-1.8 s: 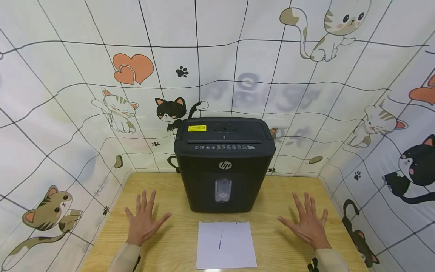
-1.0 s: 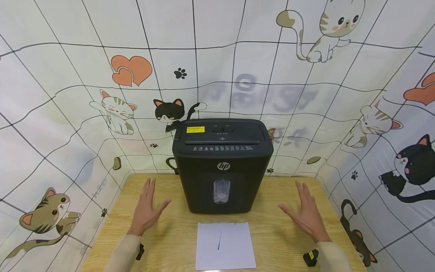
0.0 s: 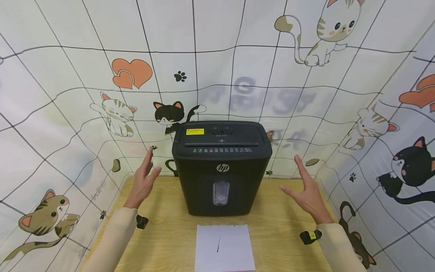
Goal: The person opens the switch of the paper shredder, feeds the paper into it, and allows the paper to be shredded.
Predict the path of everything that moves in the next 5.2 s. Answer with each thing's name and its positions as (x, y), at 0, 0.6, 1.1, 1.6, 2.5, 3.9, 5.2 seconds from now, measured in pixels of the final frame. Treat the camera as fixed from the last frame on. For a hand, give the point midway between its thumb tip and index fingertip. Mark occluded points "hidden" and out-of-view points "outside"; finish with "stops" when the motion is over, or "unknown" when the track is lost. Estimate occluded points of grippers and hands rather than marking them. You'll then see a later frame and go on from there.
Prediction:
left hand: (159, 157) (164, 136) (171, 127) (191, 120) (219, 117) (224, 130) (224, 124)
right hand: (291, 172) (287, 163) (280, 159) (269, 158) (263, 159) stops

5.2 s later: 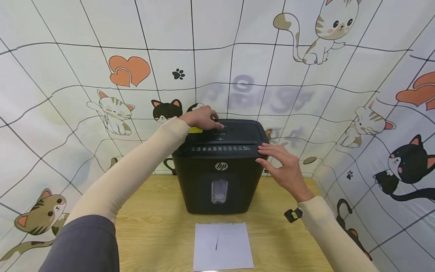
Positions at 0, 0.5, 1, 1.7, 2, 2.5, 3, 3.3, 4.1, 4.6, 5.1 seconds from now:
left hand: (223, 122) (221, 119) (212, 116) (201, 132) (195, 144) (181, 158) (174, 178) (173, 189) (192, 217) (204, 230) (209, 237)
right hand: (261, 158) (261, 157) (261, 158) (262, 162) (266, 163) (272, 168) (275, 182) (274, 192) (254, 214) (245, 223) (242, 232)

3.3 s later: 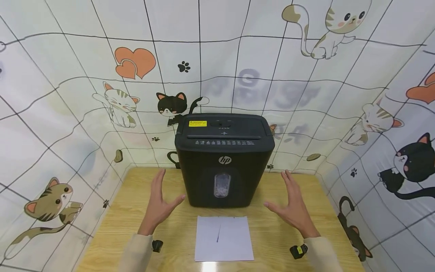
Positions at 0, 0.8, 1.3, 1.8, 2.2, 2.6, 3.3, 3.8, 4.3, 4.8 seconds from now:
white paper sheet with one pen stroke: (224, 239) (224, 239) (224, 239) (224, 239) (224, 238) (224, 238) (224, 237) (223, 237) (223, 231) (226, 223)
left hand: (177, 183) (194, 210) (207, 222) (211, 230) (211, 231) (212, 233) (209, 226) (208, 232) (205, 223) (204, 218)
right hand: (277, 188) (256, 209) (247, 217) (244, 226) (244, 228) (244, 230) (244, 228) (248, 225) (251, 221) (254, 211)

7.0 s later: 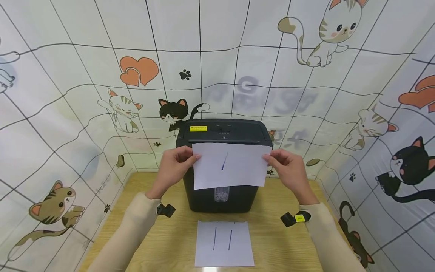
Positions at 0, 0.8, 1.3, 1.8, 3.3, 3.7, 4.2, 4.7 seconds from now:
white paper sheet with one pen stroke: (230, 165) (230, 131) (229, 121) (227, 121) (225, 128) stops
left hand: (202, 158) (201, 122) (200, 113) (200, 113) (198, 123) stops
right hand: (268, 158) (271, 124) (268, 114) (264, 114) (259, 124) stops

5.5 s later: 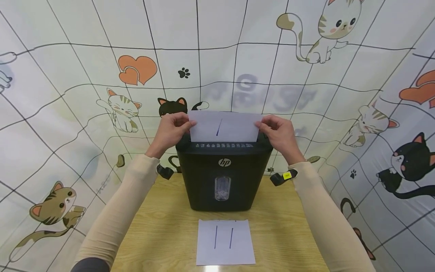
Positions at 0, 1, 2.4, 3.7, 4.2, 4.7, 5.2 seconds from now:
white paper sheet with one pen stroke: (224, 127) (221, 128) (222, 139) hidden hidden hidden hidden
left hand: (197, 124) (197, 128) (195, 132) (182, 164) (185, 187) (192, 204) (200, 218)
right hand: (259, 124) (256, 131) (258, 134) (272, 168) (268, 188) (259, 203) (250, 216)

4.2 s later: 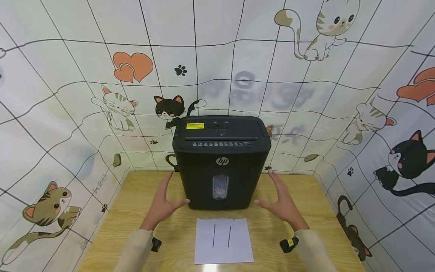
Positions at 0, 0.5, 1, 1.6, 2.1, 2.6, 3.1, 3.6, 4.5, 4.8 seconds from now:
white paper sheet with two pen strokes: (223, 241) (223, 241) (223, 241) (223, 241) (223, 240) (224, 240) (224, 240) (225, 237) (226, 222) (226, 214)
left hand: (182, 186) (190, 203) (198, 217) (207, 229) (208, 231) (211, 234) (209, 229) (208, 228) (208, 214) (207, 207)
right hand: (265, 186) (257, 202) (248, 215) (242, 227) (241, 231) (241, 230) (243, 228) (247, 223) (250, 209) (252, 202)

